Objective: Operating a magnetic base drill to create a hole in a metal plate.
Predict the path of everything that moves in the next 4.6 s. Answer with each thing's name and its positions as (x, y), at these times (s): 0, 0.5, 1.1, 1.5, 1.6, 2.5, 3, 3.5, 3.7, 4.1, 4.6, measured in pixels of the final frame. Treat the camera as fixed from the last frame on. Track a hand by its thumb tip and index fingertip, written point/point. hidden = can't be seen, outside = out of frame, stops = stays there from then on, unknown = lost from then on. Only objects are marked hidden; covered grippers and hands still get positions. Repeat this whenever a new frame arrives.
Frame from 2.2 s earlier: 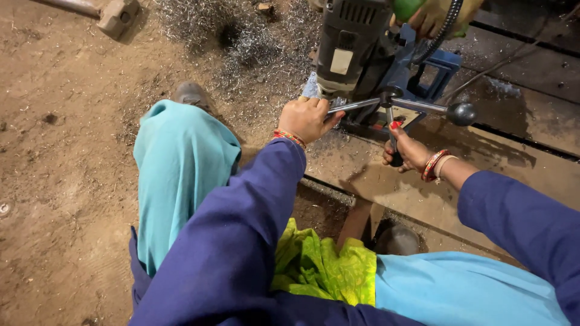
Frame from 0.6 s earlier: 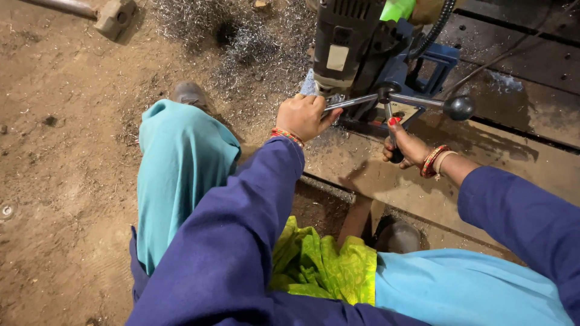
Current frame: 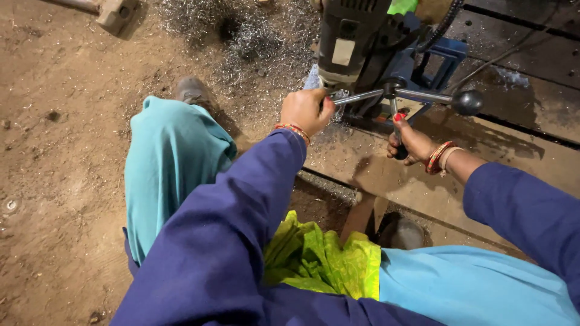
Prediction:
left hand: (331, 98)/(326, 98) (320, 89)/(313, 97) (322, 89)/(311, 94) (321, 89)/(311, 94) (321, 90)/(311, 95) (319, 91)/(314, 101) (320, 92)/(315, 101) (320, 94)/(317, 105) stops

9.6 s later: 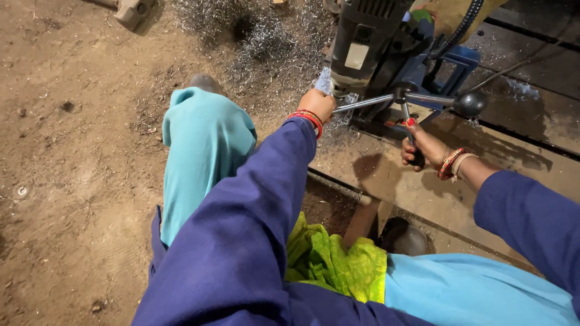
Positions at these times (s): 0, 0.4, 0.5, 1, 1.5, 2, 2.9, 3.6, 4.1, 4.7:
left hand: (331, 99)/(330, 110) (331, 99)/(330, 109) (330, 99)/(329, 109) (329, 99)/(329, 110) (329, 100)/(328, 110) (329, 101)/(329, 112) (332, 101)/(332, 114) (333, 103)/(334, 115) (334, 110)/(333, 121) (338, 108)/(334, 114)
right hand: (413, 117)/(416, 150) (412, 117)/(416, 150) (412, 117)/(416, 150) (411, 117)/(415, 150) (409, 116)/(415, 149) (410, 118)/(415, 150) (414, 119)/(419, 152) (415, 121)/(421, 153) (419, 122)/(433, 155) (433, 117)/(456, 112)

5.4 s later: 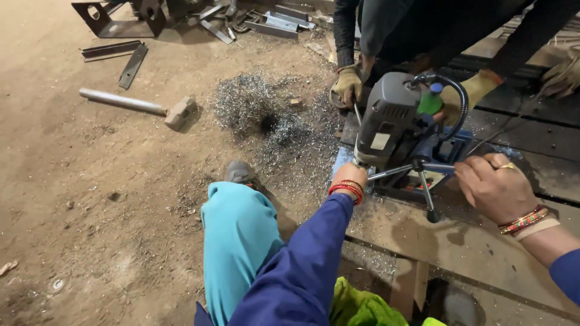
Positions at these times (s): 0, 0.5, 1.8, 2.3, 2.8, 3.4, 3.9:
three-spoke drill feed handle with black knobs: (419, 164) (422, 177) (406, 172) (405, 175) (410, 173) (415, 172) (413, 163)
left hand: (361, 169)/(357, 173) (380, 162)/(373, 168) (522, 212)/(517, 203) (481, 230)/(482, 227) (478, 230)/(477, 228) (477, 232)/(477, 232) (466, 231)/(463, 225)
right hand: (461, 180)/(457, 168) (482, 203)/(483, 193) (377, 216)/(386, 211) (368, 237)/(373, 230) (408, 298)/(408, 290) (435, 320)/(434, 315) (466, 244)/(469, 228)

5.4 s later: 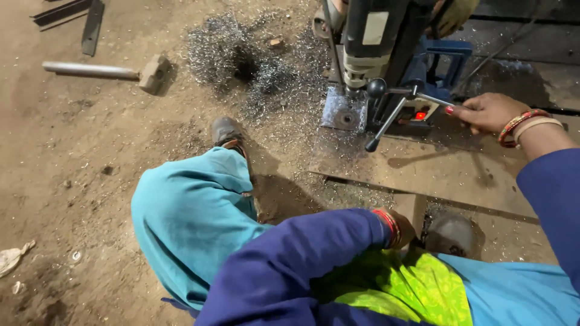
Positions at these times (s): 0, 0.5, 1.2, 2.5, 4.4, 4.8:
three-spoke drill feed handle with black knobs: (411, 91) (405, 82) (398, 95) stops
left hand: (394, 242)/(395, 238) (348, 281)/(351, 274) (337, 263)/(336, 255) (339, 275)/(339, 266) unknown
right hand: (449, 111)/(462, 124) (441, 101)/(452, 118) (432, 116)/(451, 130) (439, 118)/(455, 119) (439, 116)/(451, 115) (440, 120)/(450, 117)

